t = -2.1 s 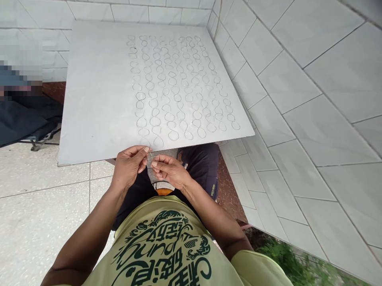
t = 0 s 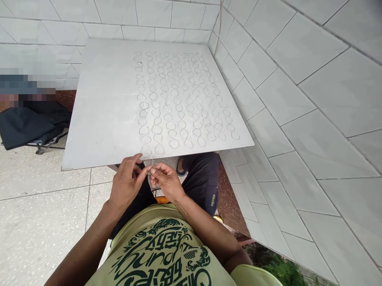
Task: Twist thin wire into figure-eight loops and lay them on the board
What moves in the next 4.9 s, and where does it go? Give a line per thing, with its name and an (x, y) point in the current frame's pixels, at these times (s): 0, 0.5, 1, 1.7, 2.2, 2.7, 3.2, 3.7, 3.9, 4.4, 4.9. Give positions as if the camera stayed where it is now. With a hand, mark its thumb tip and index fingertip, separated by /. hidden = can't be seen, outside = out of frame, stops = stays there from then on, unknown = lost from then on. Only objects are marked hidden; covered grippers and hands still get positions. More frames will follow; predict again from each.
thin silver wire: (150, 168) (148, 166) (147, 165) (151, 167) (151, 168) (149, 168) (147, 168) (150, 170) (147, 167) (148, 169) (117, 137)
left hand: (148, 168)/(143, 156) (145, 163)/(149, 164) (148, 168)/(151, 175) (150, 171)/(151, 179) (150, 173)/(152, 170) (146, 171)/(149, 169) (146, 169)/(149, 169) (148, 175)/(153, 175) (147, 170)/(150, 170) (146, 167)/(149, 166) (113, 135)/(115, 136)
right hand: (151, 170)/(153, 173) (147, 170)/(150, 175) (151, 163)/(148, 158) (157, 164)/(149, 165) (158, 162)/(149, 161) (157, 158)/(153, 153) (151, 172)/(150, 180) (154, 179)/(151, 179) (152, 173)/(152, 174) (155, 171)/(154, 181) (198, 169)/(195, 176)

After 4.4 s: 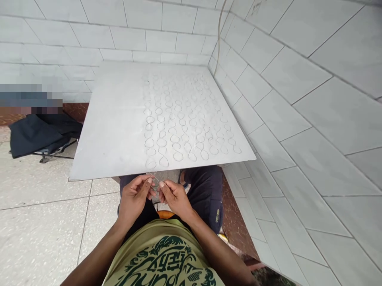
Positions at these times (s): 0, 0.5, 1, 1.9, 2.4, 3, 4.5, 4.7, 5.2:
thin silver wire: (154, 181) (125, 149) (125, 133) stops
left hand: (152, 179)/(155, 178) (122, 147)/(123, 148) (123, 133)/(123, 134) (132, 146)/(130, 131) (133, 147)/(129, 129) (132, 146)/(129, 127) (134, 143)/(133, 127) stops
right hand: (160, 184)/(159, 193) (202, 182)/(200, 188) (212, 180)/(217, 173) (210, 179)/(216, 172) (210, 177)/(215, 170) (212, 176)/(217, 169) stops

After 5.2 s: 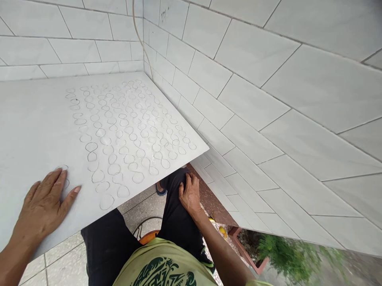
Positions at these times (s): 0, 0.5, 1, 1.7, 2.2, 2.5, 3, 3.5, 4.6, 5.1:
left hand: (74, 193)/(66, 169) (74, 193)/(64, 172) (74, 194)/(64, 174) (75, 196)/(64, 174) (75, 196)/(64, 173) (76, 195)/(65, 172) (76, 194)/(66, 173) (76, 194)/(67, 174) (76, 194)/(68, 173) (76, 194)/(51, 173)
right hand: (182, 183)/(184, 173) (182, 184)/(184, 174) (182, 185)/(184, 176) (175, 183)/(176, 174) (168, 183)/(170, 173) (166, 183)/(168, 173) (166, 181)/(165, 171) (169, 182)/(172, 176) unknown

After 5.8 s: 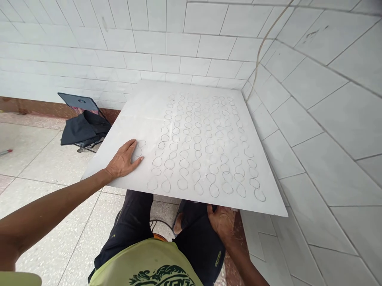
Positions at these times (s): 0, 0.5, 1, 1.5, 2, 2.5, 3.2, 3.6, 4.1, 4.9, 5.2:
thin silver wire: (140, 148) (141, 149) (139, 158) (138, 169) (138, 172) (139, 173) (136, 178) (136, 180) (133, 182) (125, 182) (127, 183)
left hand: (142, 158)/(139, 141) (138, 158)/(138, 153) (132, 167)/(132, 161) (131, 184)/(130, 178) (129, 189)/(130, 184) (129, 191)/(130, 188) (125, 198)/(124, 196) (123, 193)/(127, 199) (122, 201)/(125, 201) (116, 200)/(119, 198) (119, 200)/(122, 200)
right hand: (211, 203)/(216, 199) (211, 204)/(220, 196) (200, 236)/(205, 227) (138, 195)/(139, 193) (137, 179)/(138, 178) (135, 181)/(135, 178) (135, 185)/(136, 184) (132, 187)/(134, 187) (129, 190)/(136, 193) (136, 184)/(134, 192) (134, 188)/(134, 194)

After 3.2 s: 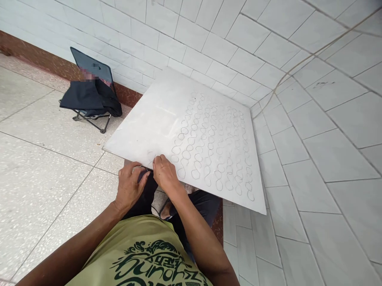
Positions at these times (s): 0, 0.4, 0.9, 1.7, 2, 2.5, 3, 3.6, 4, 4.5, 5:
thin silver wire: (150, 160) (149, 161) (150, 163) (146, 161) (148, 162) (149, 168) (153, 168) (153, 167) (152, 167) (153, 169) (149, 168)
left hand: (148, 174)/(146, 172) (150, 168)/(148, 175) (150, 175)/(150, 176) (148, 172)/(147, 172) (151, 173)/(149, 174) (144, 160)/(148, 162) (147, 158)/(147, 164) (143, 145)/(147, 154) (147, 158)/(151, 152) (144, 162)/(152, 157) (138, 167)/(148, 166)
right hand: (156, 164)/(155, 164) (154, 166)/(153, 166) (153, 167)/(156, 172) (161, 164)/(158, 170) (161, 166)/(159, 171) (163, 169)/(159, 176) (169, 170)/(164, 174) stops

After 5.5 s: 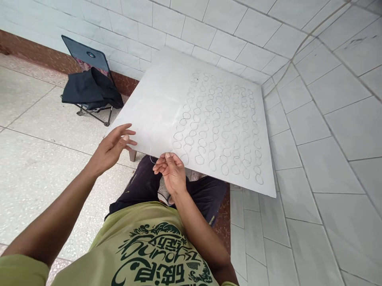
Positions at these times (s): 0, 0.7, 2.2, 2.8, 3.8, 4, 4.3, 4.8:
thin silver wire: (149, 154) (142, 151) (157, 177) (154, 175) (156, 180) (155, 180) (155, 183) (153, 177)
left hand: (131, 138)/(134, 127) (150, 152)/(150, 155) (156, 171)/(163, 172) (153, 171)/(158, 171) (154, 178)/(160, 178) (155, 178)/(159, 180) (155, 179)/(159, 183) (153, 175)/(158, 174)
right hand: (167, 154)/(162, 158) (163, 158)/(158, 162) (168, 154)/(163, 155) (169, 160)/(161, 155) (163, 161)/(157, 152) (164, 161)/(156, 150) (163, 162)/(155, 152) (164, 160)/(159, 151)

